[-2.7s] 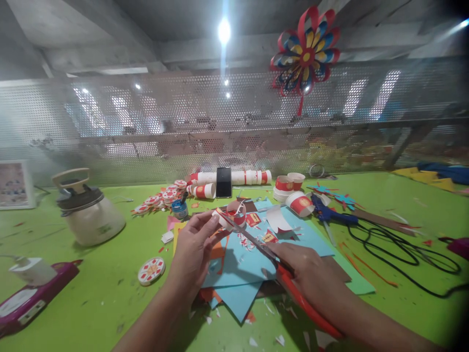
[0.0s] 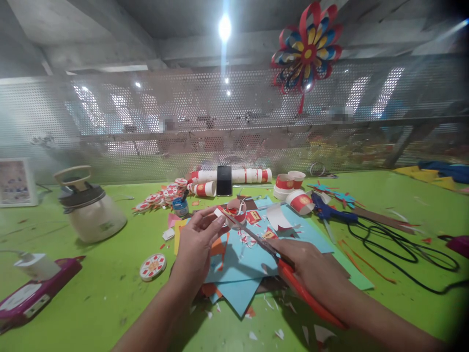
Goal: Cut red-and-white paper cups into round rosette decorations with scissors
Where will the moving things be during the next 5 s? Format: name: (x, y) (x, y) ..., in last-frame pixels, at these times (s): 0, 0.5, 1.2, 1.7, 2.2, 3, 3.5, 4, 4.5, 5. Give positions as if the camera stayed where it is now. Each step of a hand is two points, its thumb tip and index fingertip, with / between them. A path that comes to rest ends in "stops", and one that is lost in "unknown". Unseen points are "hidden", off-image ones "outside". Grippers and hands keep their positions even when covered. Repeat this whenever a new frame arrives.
right hand: (276, 259)/(261, 256) (277, 260)/(266, 267) (275, 260)/(261, 257) (277, 261)/(263, 260) (274, 261)/(261, 260) (272, 259)/(262, 266) (274, 262)/(265, 269) (274, 261)/(265, 268) (273, 261)/(265, 267) (276, 262)/(263, 265)

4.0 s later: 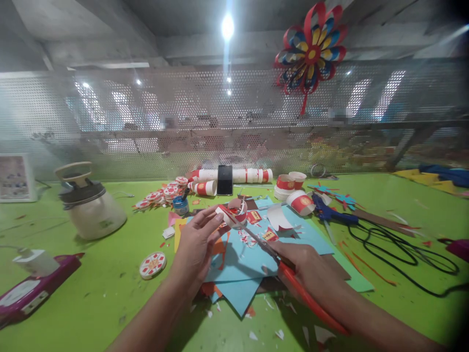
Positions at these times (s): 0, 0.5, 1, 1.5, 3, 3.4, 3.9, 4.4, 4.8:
right hand: (275, 261)/(267, 268) (274, 261)/(266, 267) (277, 262)/(264, 264) (271, 260)/(262, 265) (272, 263)/(263, 263) (279, 262)/(267, 262) (274, 262)/(264, 262) stops

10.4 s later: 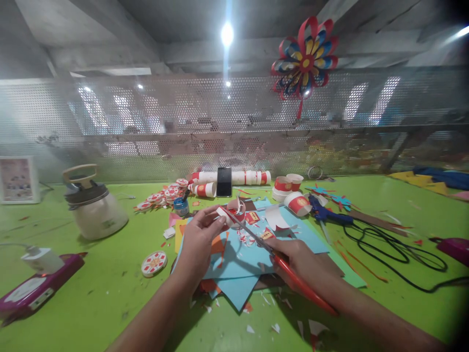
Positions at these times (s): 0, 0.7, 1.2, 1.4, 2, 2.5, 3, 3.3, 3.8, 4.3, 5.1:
red-handled scissors: (276, 258) (276, 258) (278, 260) (278, 260) (277, 260) (277, 261) (277, 261) (277, 261) (281, 240) (275, 247) (277, 249)
left hand: (229, 217)/(222, 209) (225, 215)/(221, 210) (227, 215)/(224, 210) (227, 215)/(224, 209) (229, 218)/(221, 207) (230, 217)/(221, 205) (231, 217)/(222, 206) (231, 218)/(224, 207) (229, 217)/(220, 202) (211, 209)/(221, 201) (233, 220)/(223, 203)
right hand: (273, 259)/(263, 263) (269, 259)/(261, 262) (274, 258)/(261, 262) (272, 257)/(262, 261) (274, 258)/(257, 251) (270, 258)/(255, 255) (272, 257)/(262, 264) (273, 259)/(266, 265) (282, 244)/(269, 240) (272, 248)/(267, 244) (272, 249)/(255, 235)

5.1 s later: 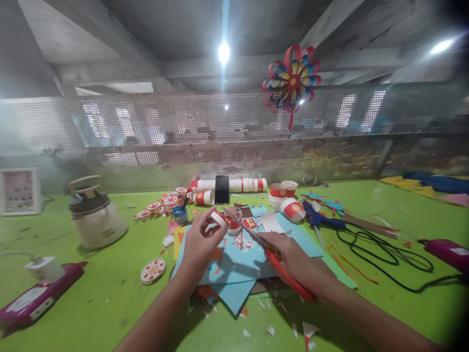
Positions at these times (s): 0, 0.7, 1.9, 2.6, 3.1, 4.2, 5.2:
red-handled scissors: (270, 253) (270, 257) (271, 259) (277, 240) (282, 234) (306, 268) (306, 268)
round paper cup base: (218, 221) (219, 219) (219, 218) (220, 220) (225, 233) (212, 270) (213, 269)
left hand: (228, 225)/(219, 210) (228, 226)/(218, 205) (224, 222)/(218, 212) (226, 224)/(218, 212) (234, 234)/(230, 222) (217, 275)/(223, 260) (219, 273)/(223, 254)
right hand: (266, 253)/(249, 240) (274, 260)/(253, 244) (278, 261)/(257, 245) (279, 239)/(272, 232) (275, 230)/(275, 227) (277, 237)/(272, 229) (238, 215)/(237, 222)

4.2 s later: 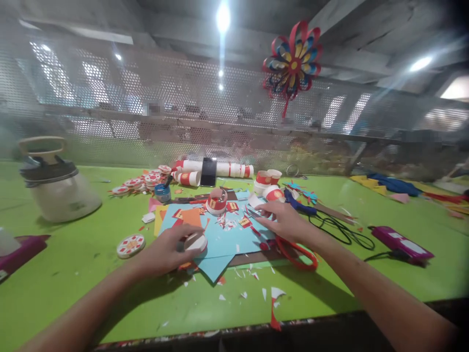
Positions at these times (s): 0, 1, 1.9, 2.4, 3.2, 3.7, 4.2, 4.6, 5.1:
red-handled scissors: (282, 242) (282, 242) (279, 236) (284, 231) (271, 247) (270, 247) (269, 248) (265, 237) (254, 213)
red-and-white paper cup wall: (216, 202) (218, 199) (216, 213) (211, 213) (218, 223) (219, 224) (221, 232) (212, 229) (226, 244)
left hand: (199, 249)/(206, 236) (201, 248)/(206, 231) (209, 202)/(207, 204) (205, 201)/(205, 205) (216, 212)/(217, 214) (216, 210)/(218, 215) (219, 218)/(217, 227) (217, 213)/(215, 221) (244, 222)/(239, 235)
right hand: (258, 218)/(255, 211) (225, 194)/(223, 202) (294, 248)/(284, 238) (285, 240)/(280, 227) (265, 253)/(254, 249) (258, 254)/(256, 258) (257, 255)/(258, 261) (258, 245)/(259, 245) (239, 235)/(236, 216)

